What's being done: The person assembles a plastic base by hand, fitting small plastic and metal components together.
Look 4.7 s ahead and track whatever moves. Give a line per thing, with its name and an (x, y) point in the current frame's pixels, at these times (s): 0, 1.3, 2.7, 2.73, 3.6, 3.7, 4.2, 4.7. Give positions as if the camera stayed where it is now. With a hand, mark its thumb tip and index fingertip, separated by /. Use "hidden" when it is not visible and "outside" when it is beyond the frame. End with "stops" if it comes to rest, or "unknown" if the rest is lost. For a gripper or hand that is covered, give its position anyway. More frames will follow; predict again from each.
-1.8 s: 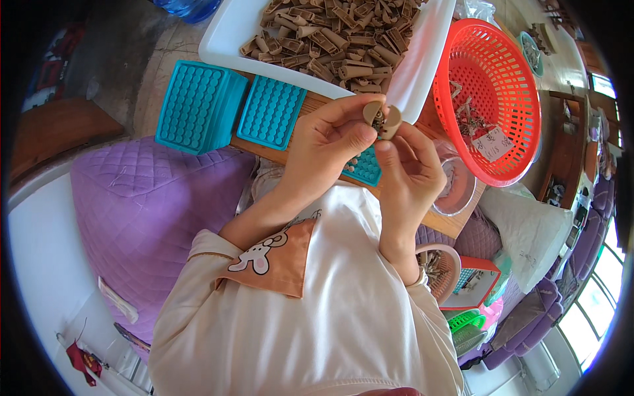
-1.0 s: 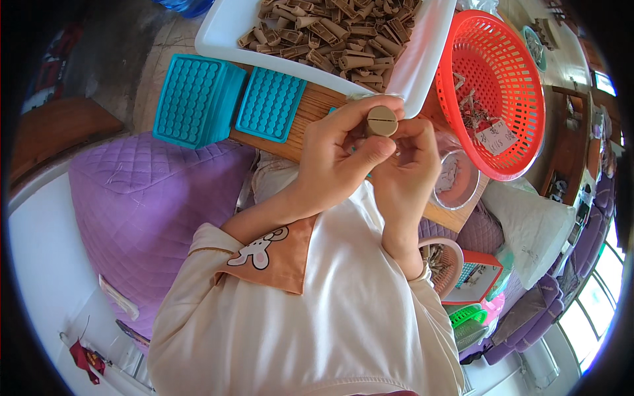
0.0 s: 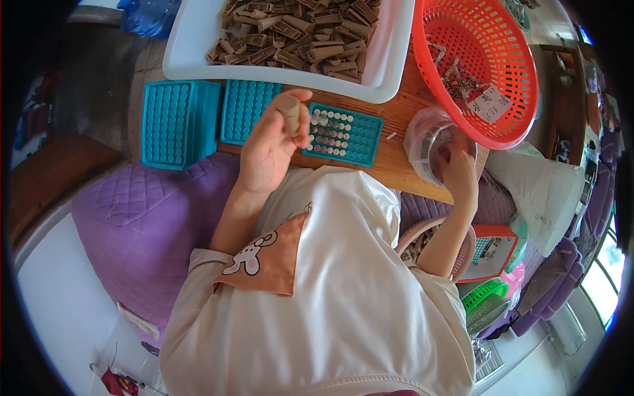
brown cork-shaped light casing: (288, 112) (335, 127) (348, 152) (348, 152) (348, 142) (347, 140) (354, 134) (383, 168)
small white plastic tab: hidden (453, 148) (363, 144) (363, 143) (362, 131) (360, 128) hidden hidden
left hand: (274, 108)/(304, 93) (312, 112)/(347, 111) (344, 140)/(357, 134) (346, 141)/(358, 135) (344, 129)/(360, 128) (344, 127)/(359, 125) (352, 132)/(359, 111) (367, 209)/(360, 184)
right hand: (441, 155)/(443, 150) (456, 150)/(450, 145) (372, 153)/(373, 147) (372, 153)/(373, 147) (370, 133)/(372, 129) (369, 129)/(370, 126) (377, 121)/(382, 110) (415, 174)/(363, 156)

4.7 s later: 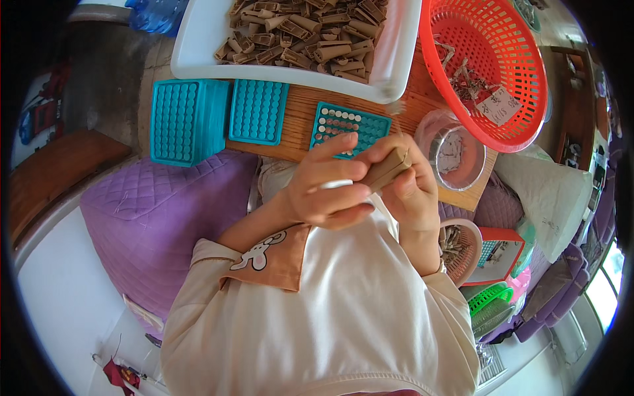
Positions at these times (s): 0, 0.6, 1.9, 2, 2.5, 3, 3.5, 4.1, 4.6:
brown cork-shaped light casing: (386, 169) (372, 173) hidden hidden hidden hidden hidden hidden hidden
left hand: (371, 210)/(363, 185) (398, 178)/(400, 148) outside outside unknown
right hand: (418, 177)/(366, 157) (359, 184)/(349, 168) (526, 208)/(531, 199) (544, 198)/(548, 190) unknown

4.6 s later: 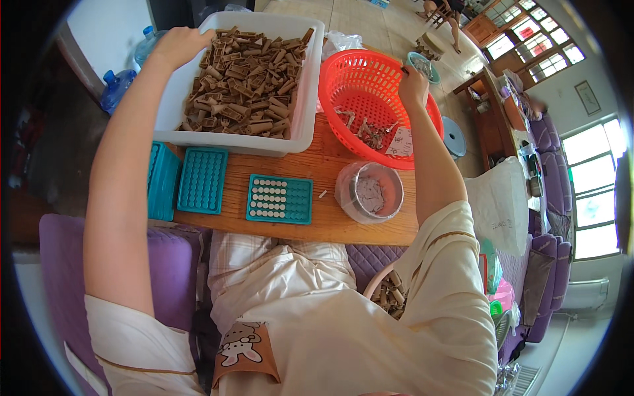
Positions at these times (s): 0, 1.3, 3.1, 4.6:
brown plastic casing half: hidden (332, 73) (233, 251) (290, 137)
LED wire string with circuit board: hidden hidden (348, 113) (287, 134)
left hand: (202, 41)/(202, 36) (340, 83)/(335, 79) (227, 235)/(241, 227) (288, 130)/(288, 116)
right hand: (406, 73)/(404, 68) (349, 94)/(348, 91) (350, 126)/(349, 104) (306, 156)/(315, 130)

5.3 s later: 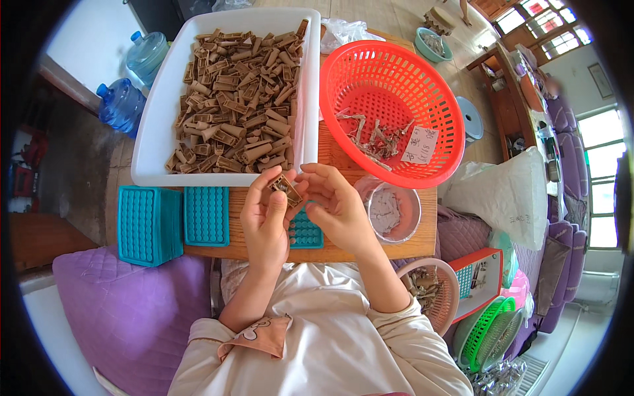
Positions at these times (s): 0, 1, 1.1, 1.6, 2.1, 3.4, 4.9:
brown plastic casing half: (285, 190) (297, 207) (295, 208) (244, 215) (263, 228) (263, 227) (258, 232)
LED wire string with circuit board: (283, 187) (297, 208) (295, 209) (242, 209) (262, 222) (261, 220) (256, 225)
teal tray of button batteries: (302, 230) (302, 230) (302, 230) (288, 224) (289, 226) (266, 229) (266, 229)
left hand: (278, 189)/(277, 168) (302, 215)/(300, 196) (299, 215)/(296, 195) (237, 209)/(240, 192) (263, 226)/(263, 207) (263, 224)/(266, 208) (256, 228)/(260, 214)
right hand: (310, 205)/(305, 168) (302, 216)/(297, 194) (301, 216)/(296, 194) (318, 218)/(315, 202) (301, 207)/(294, 196) (303, 213)/(300, 199) (297, 221)/(294, 209)

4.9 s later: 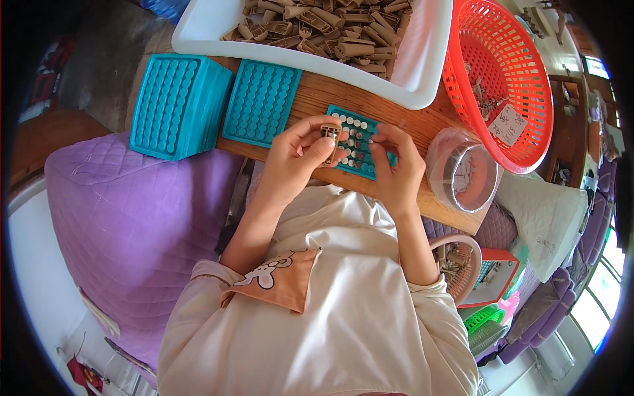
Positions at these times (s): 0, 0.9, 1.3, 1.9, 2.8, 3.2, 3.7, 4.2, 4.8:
brown plastic casing half: (330, 144) (355, 184) (336, 154) (333, 130) (359, 125) (376, 128) (371, 134) (351, 141) (379, 160)
brown plastic casing cover: hidden hidden hidden (437, 83) (383, 133) (388, 131) (372, 139) (352, 143) (380, 161)
LED wire string with circuit board: (330, 135) (355, 184) (335, 153) (333, 125) (365, 128) hidden hidden hidden hidden
left hand: (330, 138)/(338, 122) (352, 188)/(363, 177) (330, 162)/(348, 148) (322, 118)/(337, 102) (364, 143)/(363, 104) (386, 149)/(382, 110) (380, 148)/(381, 124) (326, 136)/(367, 125) (372, 159)/(385, 136)
right hand: (376, 145)/(380, 131) (373, 181)/(356, 136) (358, 16)/(350, 0) (447, 93)/(452, 85) (374, 152)/(385, 125) (369, 153)/(383, 130) (356, 157)/(360, 145) (468, 187)/(472, 170) (472, 174)/(472, 165)

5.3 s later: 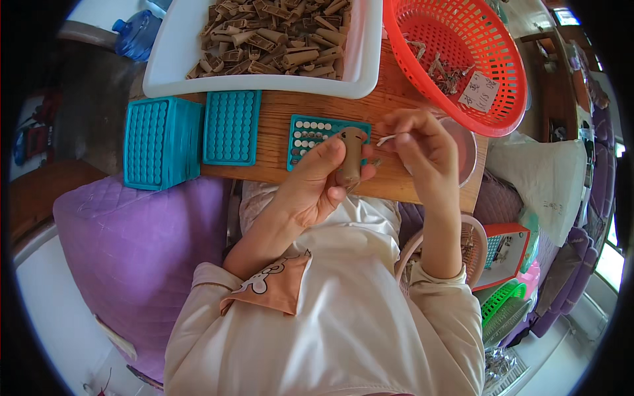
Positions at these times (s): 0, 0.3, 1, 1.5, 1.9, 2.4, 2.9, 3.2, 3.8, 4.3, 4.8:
brown plastic casing half: (350, 157) (350, 156) (350, 150) (359, 147) (365, 159) (457, 255) hidden hidden hidden hidden hidden
brown plastic casing cover: (352, 158) (352, 157) (352, 150) (362, 147) (368, 159) (458, 255) hidden hidden hidden hidden hidden
LED wire string with circuit board: hidden hidden hidden hidden hidden hidden hidden (457, 72) (467, 66) (329, 146) (328, 136)
small white plastic tab: (385, 140) (367, 138) hidden hidden hidden hidden hidden hidden hidden hidden hidden
left hand: (329, 135)/(358, 135) (330, 135)/(361, 131) (339, 134)/(356, 132) (351, 128)/(366, 132) (362, 141)/(379, 144) (383, 196)/(401, 195) (362, 221)/(374, 187) (346, 202)/(364, 176) (357, 164)/(377, 158) (335, 144)/(327, 125) (323, 144)/(316, 131)
right hand: (399, 136)/(400, 130) (382, 133)/(379, 131) (369, 139)/(370, 131) (382, 132)/(381, 125) (389, 150)/(386, 141) (480, 265)/(479, 238) (455, 72)/(451, 68) (459, 64)/(457, 63) (479, 64)/(480, 56) (338, 152)/(343, 129) (336, 144)/(334, 119)

